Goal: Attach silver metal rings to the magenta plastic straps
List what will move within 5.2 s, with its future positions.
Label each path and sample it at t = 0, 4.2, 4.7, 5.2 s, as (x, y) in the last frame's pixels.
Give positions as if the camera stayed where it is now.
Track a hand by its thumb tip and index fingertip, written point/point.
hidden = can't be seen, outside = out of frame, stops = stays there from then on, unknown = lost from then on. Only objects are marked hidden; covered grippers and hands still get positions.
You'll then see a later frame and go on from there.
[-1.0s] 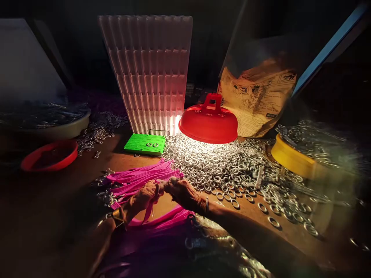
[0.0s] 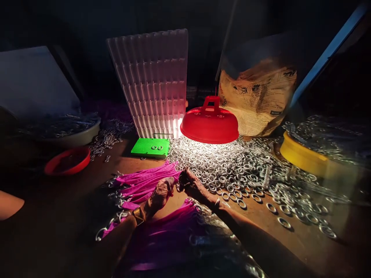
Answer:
right hand: (180, 174)/(181, 179) (179, 187)/(182, 190) (191, 151)/(191, 149) (195, 161)/(193, 161)

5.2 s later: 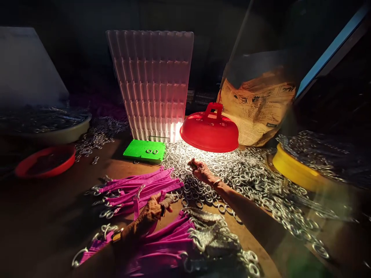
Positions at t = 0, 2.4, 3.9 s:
magenta plastic strap: (138, 210) (143, 208) (138, 245)
silver metal ring: (190, 164) (177, 190) hidden
left hand: (172, 196)/(174, 201) (173, 188)/(173, 197) (186, 273)/outside
right hand: (192, 169)/(190, 168) (178, 186)/(179, 188) outside/(178, 275)

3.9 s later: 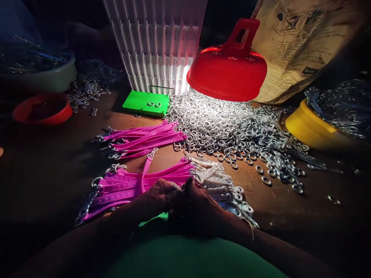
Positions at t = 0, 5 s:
right hand: (182, 204)/(178, 195) (186, 140)/(185, 144)

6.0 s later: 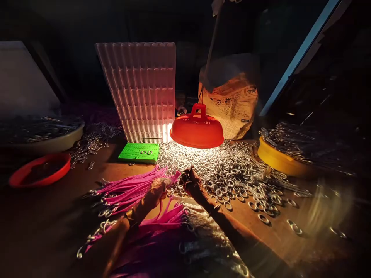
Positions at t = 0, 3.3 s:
magenta plastic strap: (164, 193) (154, 224)
silver metal ring: (185, 174) (190, 246)
left hand: (171, 182)/(165, 187) (187, 249)/(187, 261)
right hand: (181, 173)/(183, 177) (195, 255)/(186, 251)

